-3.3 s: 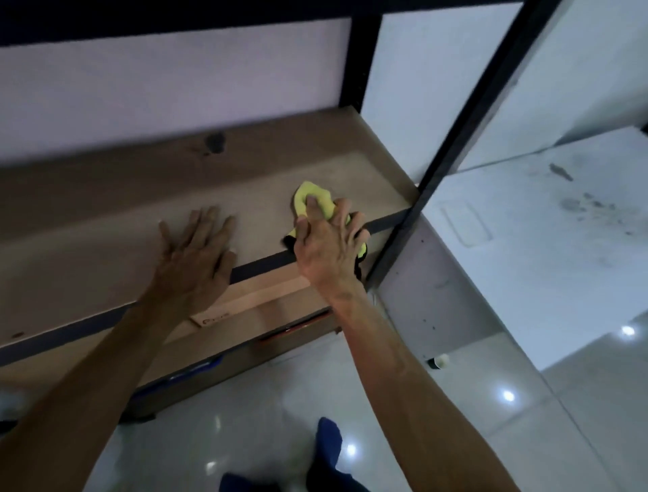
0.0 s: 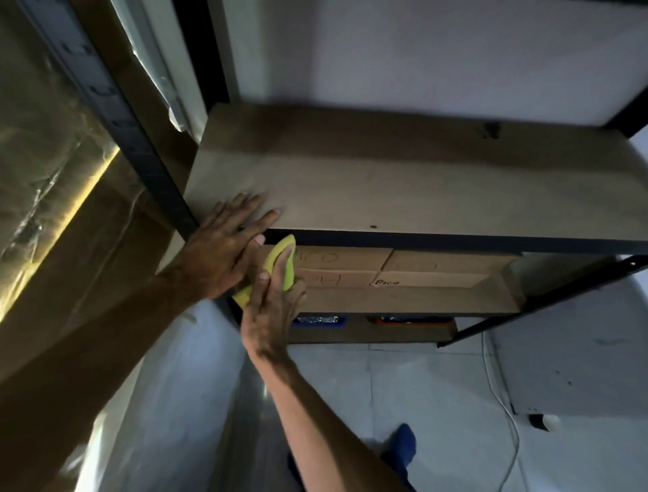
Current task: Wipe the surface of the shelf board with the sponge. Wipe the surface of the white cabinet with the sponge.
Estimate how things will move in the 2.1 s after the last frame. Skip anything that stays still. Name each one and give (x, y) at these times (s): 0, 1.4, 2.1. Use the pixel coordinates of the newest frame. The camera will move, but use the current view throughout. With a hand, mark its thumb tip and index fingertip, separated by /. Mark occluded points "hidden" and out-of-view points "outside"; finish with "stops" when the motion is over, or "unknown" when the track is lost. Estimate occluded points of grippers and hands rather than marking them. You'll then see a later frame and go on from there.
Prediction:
yellow and black sponge: (271, 272) outside outside
left hand: (261, 237)/(273, 206) (637, 335)/(610, 311) outside
right hand: (263, 270)/(286, 242) outside outside

